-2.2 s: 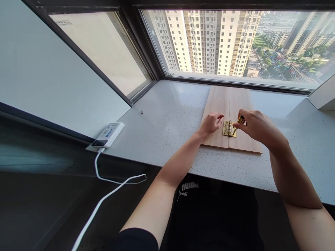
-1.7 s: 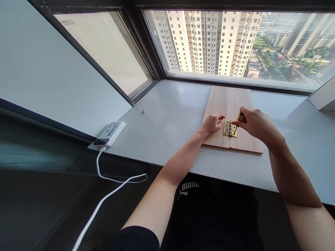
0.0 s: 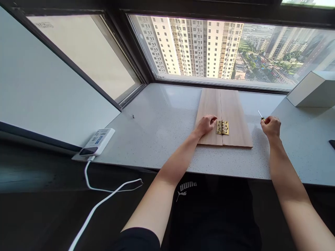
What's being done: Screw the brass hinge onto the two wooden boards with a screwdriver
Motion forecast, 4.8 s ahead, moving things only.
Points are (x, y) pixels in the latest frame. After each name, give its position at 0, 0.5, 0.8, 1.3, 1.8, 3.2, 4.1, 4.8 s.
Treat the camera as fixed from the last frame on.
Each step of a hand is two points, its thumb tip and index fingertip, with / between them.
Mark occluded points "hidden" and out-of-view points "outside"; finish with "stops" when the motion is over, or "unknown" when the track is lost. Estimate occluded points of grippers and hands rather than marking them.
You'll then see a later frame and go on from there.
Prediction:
yellow and black screwdriver: (263, 119) (260, 126) stops
left hand: (214, 122)/(218, 120) (201, 127)/(194, 124) (202, 134)/(196, 131) (216, 124)/(209, 114) (210, 128)/(204, 117) (200, 136)/(200, 131) (225, 123)/(220, 112) (198, 129)/(197, 121)
right hand: (262, 121)/(265, 122) (252, 132)/(251, 133) (239, 139)/(246, 135) (235, 131)/(240, 120) (241, 130)/(245, 120) (243, 128)/(245, 119) (245, 141)/(247, 135) unknown

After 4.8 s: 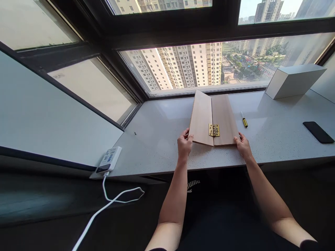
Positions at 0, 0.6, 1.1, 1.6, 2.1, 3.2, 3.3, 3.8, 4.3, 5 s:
two wooden boards joined by a brass hinge: (213, 121) (213, 122) (213, 122) (213, 122) (213, 122) (228, 119) (232, 119) (239, 115) stops
yellow and black screwdriver: (244, 121) (244, 121) (244, 121) (244, 121) (245, 121) (240, 126) (244, 125) (252, 120) stops
left hand: (192, 133)/(190, 127) (193, 138)/(192, 137) (194, 138)/(191, 137) (196, 138)/(192, 134) (204, 142)/(194, 129) (218, 147)/(213, 127) (222, 146)/(217, 126) (234, 141)/(228, 122) (215, 147)/(213, 139) (211, 150)/(212, 150)

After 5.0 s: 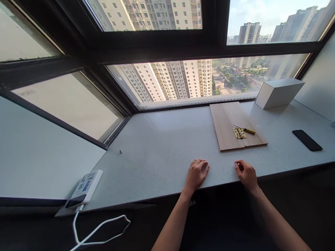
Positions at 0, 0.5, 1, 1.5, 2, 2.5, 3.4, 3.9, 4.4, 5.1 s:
two wooden boards joined by a brass hinge: (235, 125) (235, 125) (236, 125) (225, 132) (209, 136) stops
yellow and black screwdriver: (247, 130) (247, 130) (247, 130) (238, 138) (220, 141) (221, 138) (203, 131) stops
left hand: (208, 166)/(209, 165) (211, 163)/(210, 161) (227, 136)/(218, 134) (218, 148)/(210, 144) (196, 151)/(190, 149) (194, 143)/(190, 140) (204, 140)/(206, 139) stops
right hand: (234, 165)/(233, 168) (245, 155)/(244, 156) (256, 128)/(257, 127) (246, 138)/(249, 135) (227, 144)/(227, 143) (226, 137)/(226, 137) (203, 126)/(199, 126) stops

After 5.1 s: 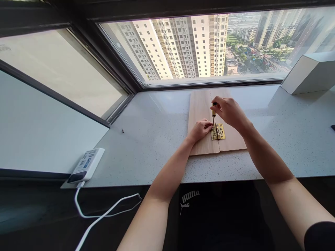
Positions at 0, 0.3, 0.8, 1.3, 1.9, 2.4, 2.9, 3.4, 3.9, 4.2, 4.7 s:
right hand: (212, 107)/(212, 107) (210, 108)/(211, 109) (206, 108)/(207, 110) (204, 108)/(206, 112) (207, 107)/(206, 110) (209, 104)/(207, 105) (207, 107)/(205, 108) (208, 108)/(208, 109) (207, 107)/(211, 108) (205, 107)/(208, 109) (204, 109)/(205, 109)

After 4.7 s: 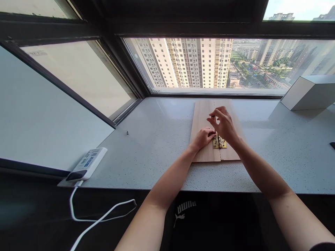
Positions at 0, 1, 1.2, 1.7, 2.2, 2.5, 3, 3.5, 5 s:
left hand: (214, 134)/(216, 136) (215, 134)/(216, 135) (215, 134)/(216, 135) (215, 134)/(216, 135) (215, 134)/(216, 135) (215, 134)/(216, 135) (215, 134)/(216, 135) (215, 134)/(216, 135) (205, 129)/(201, 124)
right hand: (209, 118)/(209, 118) (213, 116)/(212, 116) stops

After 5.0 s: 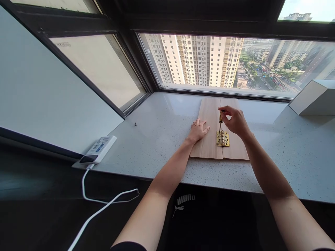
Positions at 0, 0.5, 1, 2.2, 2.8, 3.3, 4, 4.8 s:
yellow and black screwdriver: (221, 119) (220, 119) (221, 119) (222, 119) (221, 119) (222, 119) (221, 118) (237, 109)
small metal screw: (219, 132) (219, 132) (220, 132) (220, 132) (220, 132) (220, 132) (220, 130) (222, 121)
left hand: (209, 127)/(205, 121) (209, 127)/(206, 121) (209, 127)/(205, 121) (209, 127)/(205, 122) (209, 127)/(205, 121) (209, 127)/(205, 121) (219, 133)/(223, 132) (221, 126)/(220, 128)
right hand: (220, 113)/(216, 112) (218, 114)/(215, 111) (218, 114)/(216, 112) (223, 114)/(215, 109) (220, 113)/(214, 109) (223, 114)/(215, 108) (222, 114)/(214, 109) (240, 106)/(241, 95)

